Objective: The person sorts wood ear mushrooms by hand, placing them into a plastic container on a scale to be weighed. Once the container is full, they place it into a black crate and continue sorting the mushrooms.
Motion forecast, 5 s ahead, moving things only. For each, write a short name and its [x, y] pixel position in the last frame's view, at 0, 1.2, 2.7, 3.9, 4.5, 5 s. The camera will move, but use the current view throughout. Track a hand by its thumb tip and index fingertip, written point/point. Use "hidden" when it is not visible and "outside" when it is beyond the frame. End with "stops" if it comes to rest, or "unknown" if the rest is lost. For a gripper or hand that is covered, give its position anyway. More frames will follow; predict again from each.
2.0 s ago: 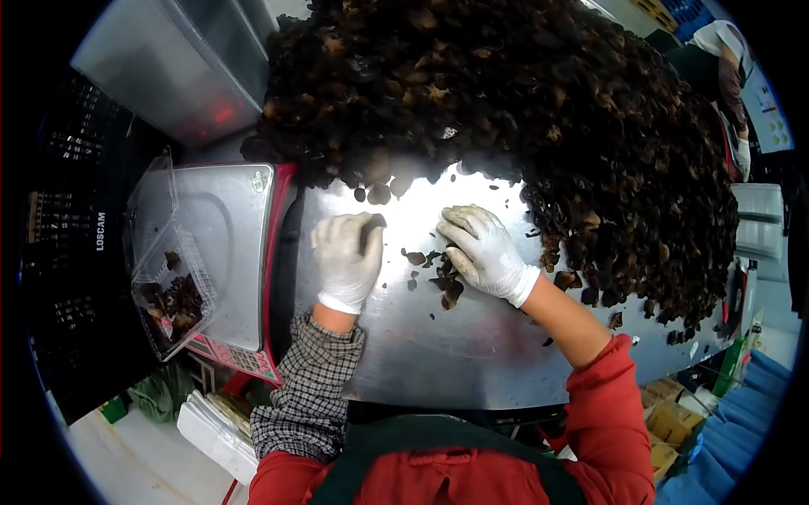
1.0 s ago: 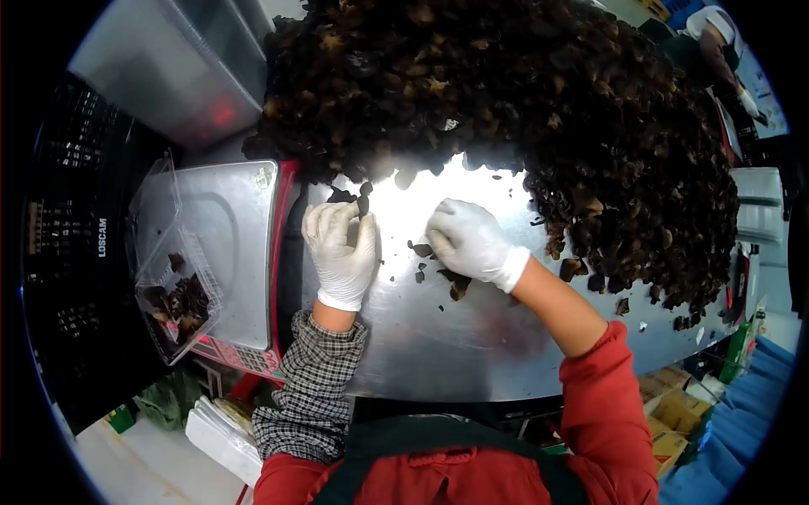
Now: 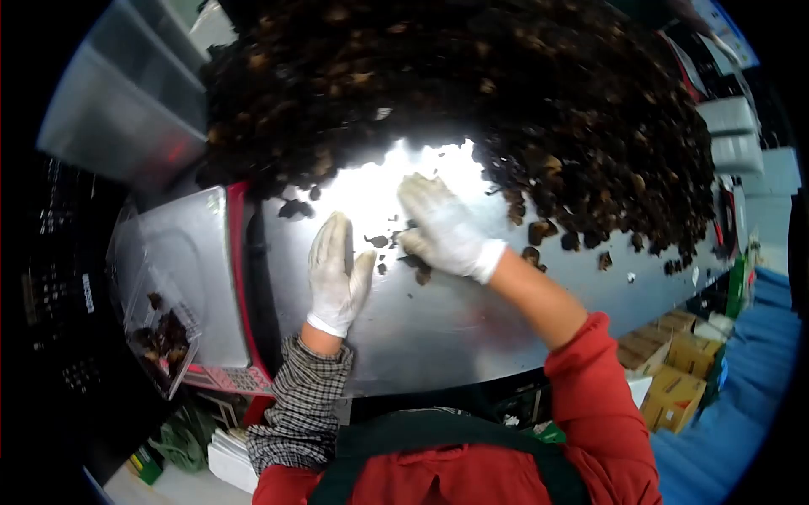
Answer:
small wood ear mushroom scraps: [407, 258] hidden [505, 341] hidden hidden hidden
left hand: [369, 252]/[339, 211] [487, 327]/[490, 266] [463, 285]/[443, 227] [454, 309]/[437, 252] [447, 312]/[436, 266] [497, 187]/[489, 180]
right hand: [404, 234]/[402, 186] [582, 250]/[594, 234] [386, 342]/[403, 300] [435, 349]/[469, 314] [558, 350]/[585, 335] [542, 323]/[555, 301]

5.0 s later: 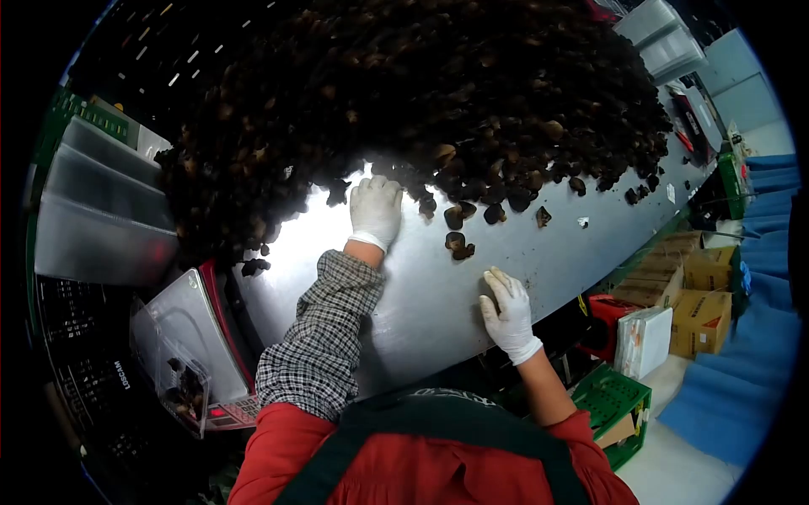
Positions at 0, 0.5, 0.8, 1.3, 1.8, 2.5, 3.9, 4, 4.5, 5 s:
left hand: [400, 192]/[395, 189] [519, 315]/[523, 309] [274, 202]/[258, 185] [271, 171]/[271, 164] [439, 314]/[452, 292] [365, 186]/[328, 176] [456, 226]/[425, 189] [420, 233]/[394, 199] [370, 300]/[340, 270] [379, 250]/[367, 232]
right hand: [484, 298]/[488, 274] [641, 282]/[644, 260] [449, 278]/[441, 262] [453, 249]/[445, 234] stops

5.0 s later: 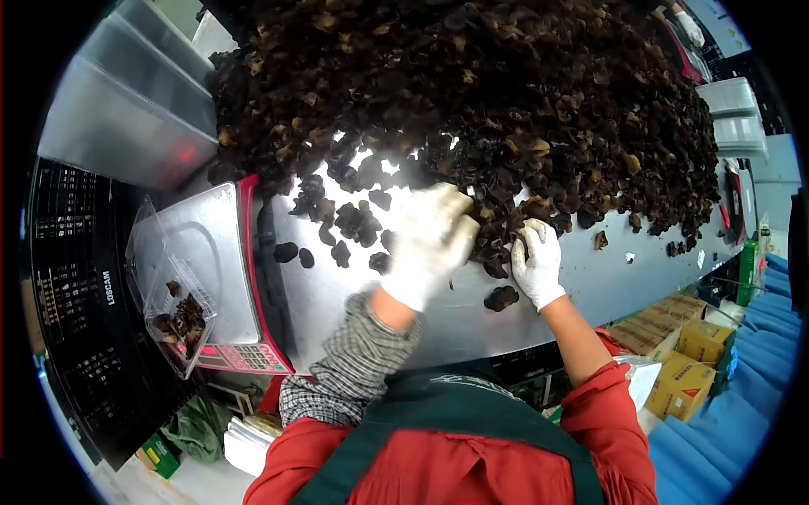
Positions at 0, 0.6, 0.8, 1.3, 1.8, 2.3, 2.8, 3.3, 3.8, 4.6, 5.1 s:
left hand: [467, 224]/[462, 201] [403, 232]/[405, 209] [536, 375]/[553, 341] [409, 329]/[411, 317] [326, 244]/[287, 225] [321, 202]/[305, 186] [305, 135]/[263, 129] [243, 100]/[226, 121] [303, 98]/[290, 113] [336, 140]/[315, 146] [313, 167]/[279, 155]
right hand: [518, 242]/[519, 230] [520, 243]/[519, 232] [591, 254]/[588, 244] [453, 292]/[454, 280] [501, 331]/[499, 329] [524, 329]/[527, 315] [535, 252]/[542, 231] [535, 253]/[539, 233] stops

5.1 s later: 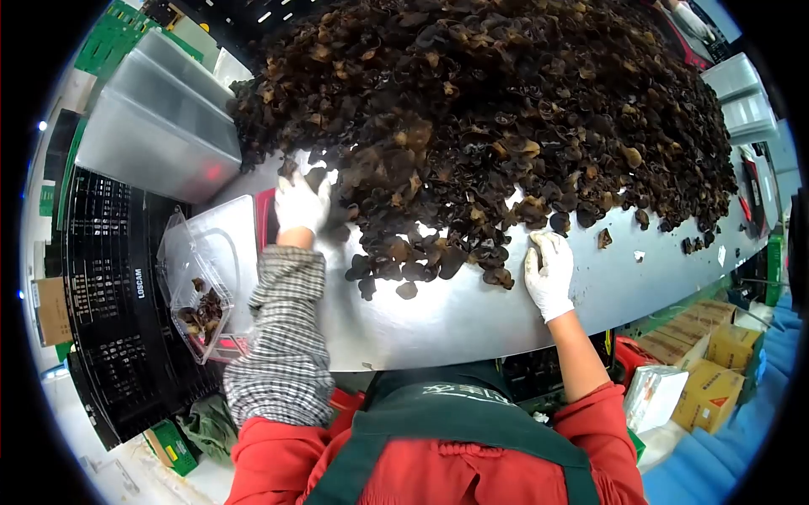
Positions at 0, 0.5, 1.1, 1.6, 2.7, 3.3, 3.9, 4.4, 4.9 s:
left hand: [322, 181]/[293, 171] [328, 259]/[306, 241] [353, 271]/[321, 247] [355, 273]/[329, 247] [365, 259]/[342, 229] [445, 325]/[448, 303] [378, 328]/[358, 297] [381, 331]/[335, 296] [395, 333]/[351, 288]
right hand: [535, 250]/[534, 238] [447, 216]/[436, 198] [497, 163]/[481, 138] [493, 244]/[488, 215] [614, 330]/[621, 319] [550, 249]/[544, 232] [468, 270]/[452, 253] [377, 349]/[359, 327] [404, 312]/[386, 295]

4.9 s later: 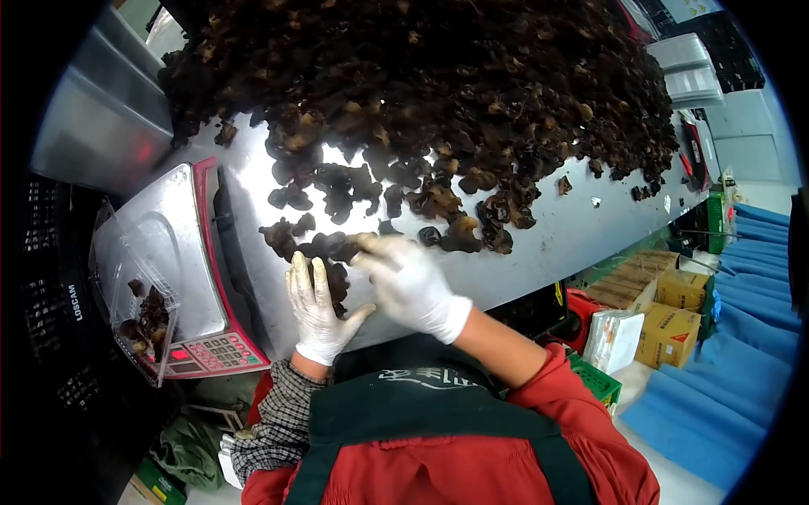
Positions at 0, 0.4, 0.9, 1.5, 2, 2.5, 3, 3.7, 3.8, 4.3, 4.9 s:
brown wood ear mushroom piece: [463, 234] [463, 234] [463, 234] [463, 234] [490, 225] [533, 260] [488, 275] [450, 280] stops
right hand: [381, 275]/[361, 258] [495, 202]/[491, 178] [505, 228]/[501, 214] [519, 249]/[515, 232] [503, 225]/[503, 222] [549, 253]/[537, 262] [500, 279]/[499, 271] [523, 225]/[524, 207] [514, 213]/[509, 202] [560, 255]/[562, 245] [564, 247]/[572, 226]

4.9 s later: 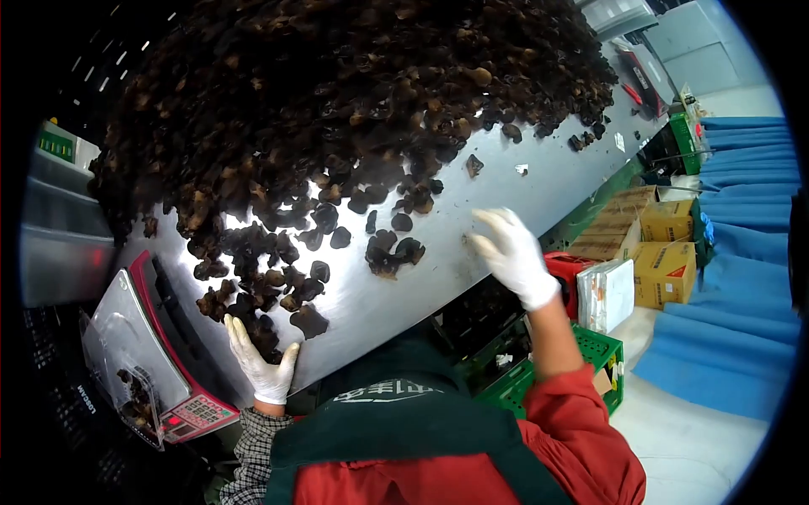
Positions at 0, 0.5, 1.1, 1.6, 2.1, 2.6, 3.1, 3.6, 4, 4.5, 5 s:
large black wood ear mushroom: hidden hidden [428, 180] [446, 196] [414, 221] hidden hidden hidden hidden hidden hidden
handful of wood ear mushrooms: [248, 313] [248, 313] [248, 313] [248, 313] [248, 313] [248, 313] [248, 313] [248, 313] [246, 301] [308, 289] [277, 259]
left hand: [293, 343]/[236, 318] [292, 342]/[234, 318] [290, 339]/[231, 320] [290, 338]/[231, 321] [290, 339]/[230, 323] [294, 347]/[226, 333] [281, 339]/[198, 320] [275, 341]/[196, 326] [271, 317]/[193, 294] [300, 330]/[269, 277] [241, 276]/[231, 262]
right hand: [479, 237]/[481, 211] [439, 180]/[418, 155] [442, 190]/[434, 179] [449, 211]/[435, 202] [451, 222]/[453, 207] [528, 245]/[531, 228] [302, 289]/[278, 279] [400, 197]/[397, 197] [423, 290]/[431, 236] [335, 339]/[290, 292] [306, 271]/[287, 258]

